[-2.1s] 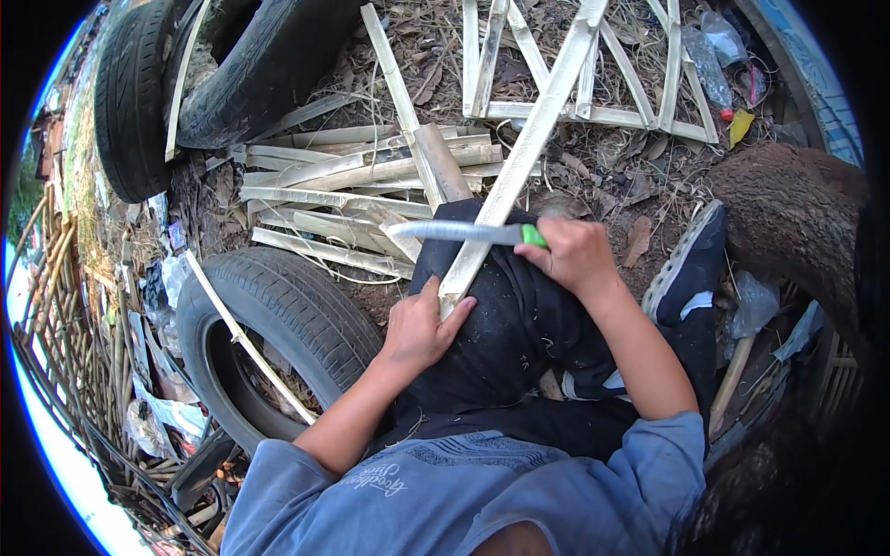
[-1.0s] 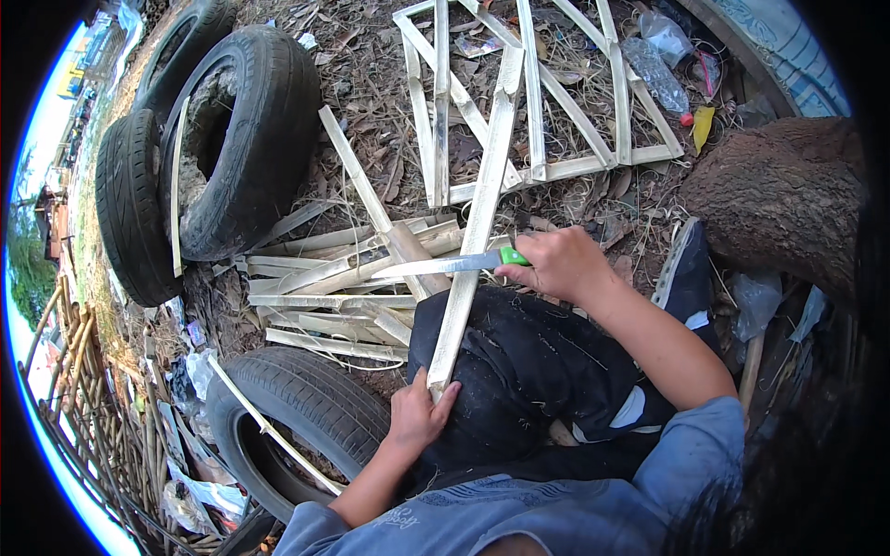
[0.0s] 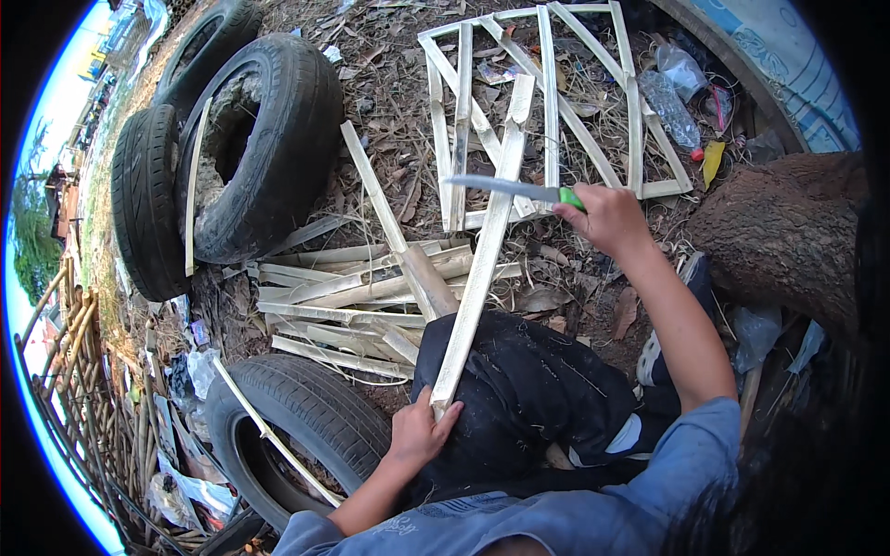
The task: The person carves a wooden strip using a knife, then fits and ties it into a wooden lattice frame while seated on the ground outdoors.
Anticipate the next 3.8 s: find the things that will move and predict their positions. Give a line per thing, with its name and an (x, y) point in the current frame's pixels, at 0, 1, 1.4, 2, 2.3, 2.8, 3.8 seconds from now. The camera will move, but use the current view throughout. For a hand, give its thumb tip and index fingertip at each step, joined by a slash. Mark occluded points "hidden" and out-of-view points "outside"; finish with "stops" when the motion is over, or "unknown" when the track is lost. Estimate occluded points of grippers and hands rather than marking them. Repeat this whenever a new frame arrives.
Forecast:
green-handled knife: (542, 193) (512, 266) (520, 226) (476, 346) (479, 353) (593, 161) (488, 310)
long bamboo strip: (491, 236) (496, 232) (479, 245) (504, 243) (492, 255) (496, 244) (506, 233)
right hand: (550, 215)/(581, 213) (532, 282)/(565, 272) (545, 240)/(567, 251) (488, 363)/(527, 347) (489, 363)/(527, 342) (594, 177)/(619, 195) (505, 313)/(544, 293)

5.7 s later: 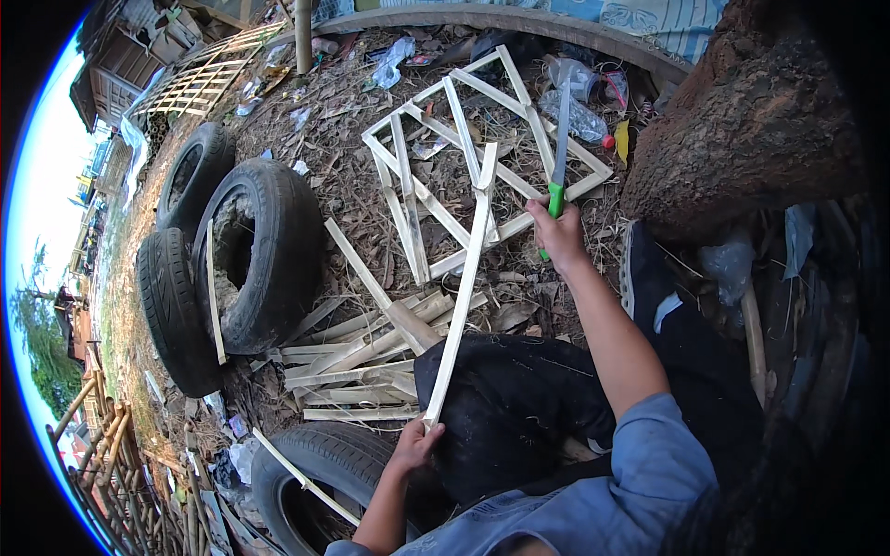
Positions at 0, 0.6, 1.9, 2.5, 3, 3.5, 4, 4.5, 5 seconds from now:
green-handled knife: (559, 170) (768, 369) (545, 358) (521, 326) (513, 313) (596, 221) (521, 293) (512, 318) (516, 271)
long bamboo strip: (467, 278) (469, 291) (452, 341) (474, 392) (470, 390) (471, 389) (469, 389) (461, 383) (461, 381)
left hand: (444, 427)/(443, 417) (439, 411)/(444, 415) (468, 419)/(446, 414) (466, 424)/(447, 434) (470, 416)/(451, 428) (468, 416)/(452, 428) (465, 414)/(454, 428) (452, 412)/(443, 441) (448, 408)/(438, 442)
right hand: (525, 207)/(530, 210) (747, 357)/(768, 339) (531, 393)/(527, 388) (536, 338)/(539, 340) (523, 320)/(547, 317) (597, 239)/(609, 248) (536, 293)/(553, 301) (520, 325)/(534, 332) (530, 282)/(537, 294)

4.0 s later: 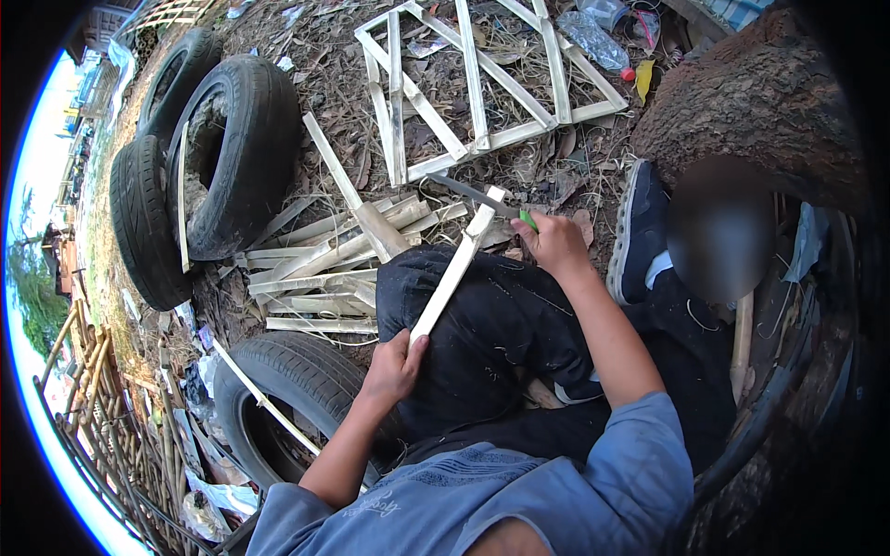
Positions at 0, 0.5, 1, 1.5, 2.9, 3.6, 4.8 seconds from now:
green-handled knife: (506, 210) (491, 235) (503, 183) (501, 193) (543, 171) (494, 237) (545, 165)
left hand: (425, 336)/(413, 350) (412, 332)/(400, 363) (408, 327)/(393, 365) (413, 327)/(403, 365) (418, 332)/(400, 367) (436, 345)/(413, 370) (445, 339)/(423, 367)
right hand: (523, 213)/(541, 226) (499, 245)/(514, 256) (518, 197)/(524, 213) (518, 207)/(529, 225) (545, 185)/(558, 202) (511, 234)/(536, 237) (551, 171)/(579, 182)

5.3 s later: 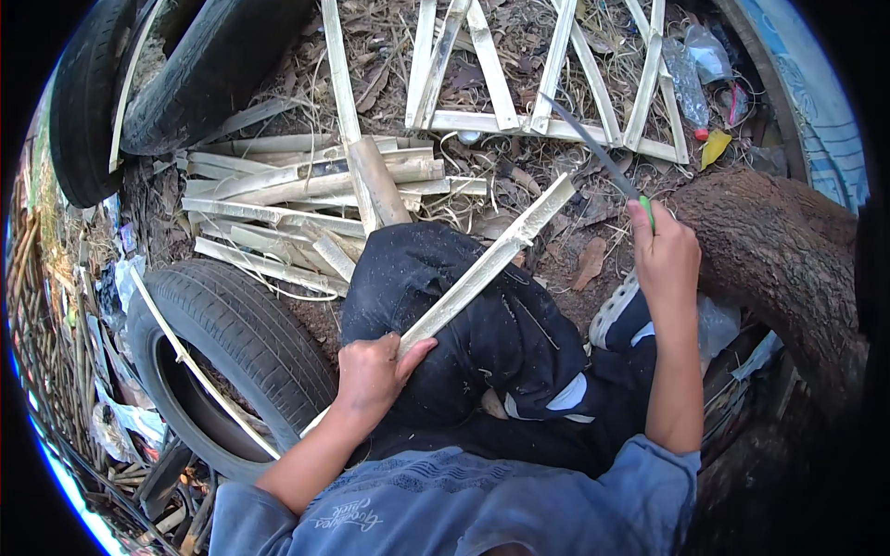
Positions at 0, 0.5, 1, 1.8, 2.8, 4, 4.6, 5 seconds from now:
green-handled knife: (627, 188) (551, 224) (674, 184) (627, 392) (647, 229) (577, 162) (598, 140) (483, 204)
long bamboo strip: (439, 314) (438, 313) (435, 316) (400, 466) (442, 400) (411, 310) (409, 312) (406, 302)
left hand: (432, 337)/(393, 355) (435, 339)/(395, 357) (431, 338)/(396, 353) (261, 463)/(313, 429) (440, 391)/(435, 403) (403, 329)/(390, 359) (399, 329)/(382, 368) (401, 316)/(384, 360)
right hand: (618, 202)/(637, 225) (573, 228)/(592, 244) (666, 202)/(665, 222) (561, 447)/(578, 450) (616, 286)/(635, 297) (585, 184)/(594, 205) (615, 170)/(609, 196) (511, 225)/(530, 230)

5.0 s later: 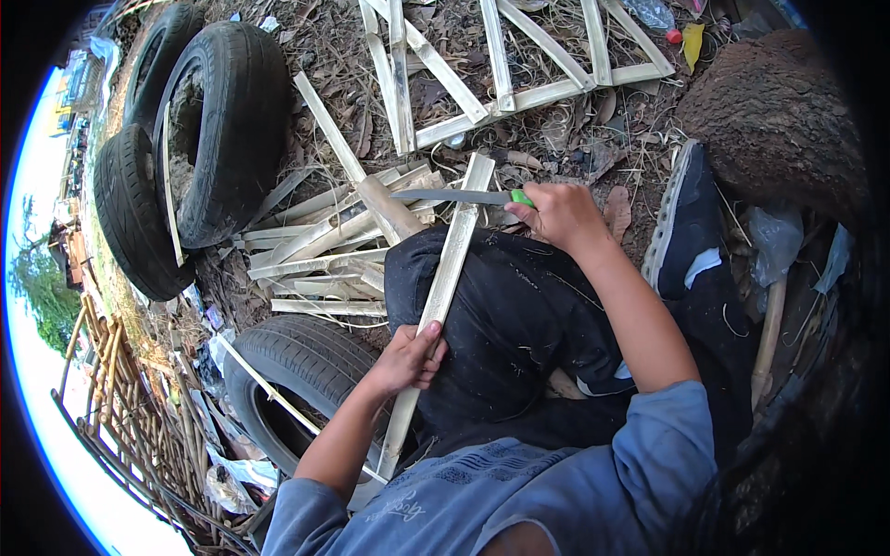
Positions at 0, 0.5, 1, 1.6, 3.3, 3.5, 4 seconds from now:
green-handled knife: (494, 197) (497, 194) (580, 179) (608, 299) stops
long bamboo strip: (437, 306) (431, 314) (429, 317) (462, 386) (468, 409) stops
left hand: (437, 319)/(433, 363) (428, 320)/(436, 359) (431, 326)/(439, 365) (498, 440)/(472, 383) (495, 429)/(509, 390) (503, 420)/(515, 378) (479, 305)/(470, 255)
right hand: (511, 207)/(537, 205) (519, 193)/(544, 198) (596, 219)/(600, 233) (598, 406)/(620, 372) outside outside (572, 445)/(574, 396)

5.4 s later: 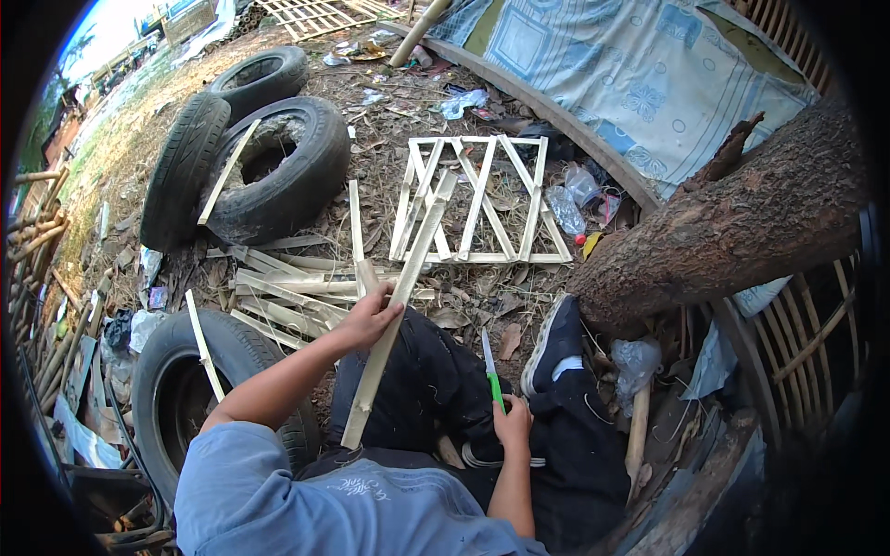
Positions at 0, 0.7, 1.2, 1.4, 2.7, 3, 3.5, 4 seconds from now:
green-handled knife: (492, 373) (485, 345) (489, 364) (492, 366) (487, 356) (485, 359) (485, 359) hidden
long bamboo strip: (399, 299) (509, 279) (534, 311) (534, 319) (526, 309) (527, 317) (523, 314) (502, 223)
bamboo lattice frame: (478, 197) (478, 197) (483, 200) (487, 198) (411, 221) (409, 229) (415, 206) (416, 200)
left hand: (402, 302)/(399, 298) (509, 283)/(505, 285) (448, 255)/(445, 263) (446, 244)/(448, 252) (338, 268)/(323, 272) (350, 276)/(338, 278) (351, 234)/(346, 230) (370, 228)/(357, 209)
right hand: (497, 400)/(506, 394) (489, 367)/(485, 360) (507, 374)/(503, 367) (506, 380)/(503, 373) (502, 374)/(498, 365) (506, 378)/(501, 371) (505, 375)/(500, 367) (466, 282)/(468, 267)

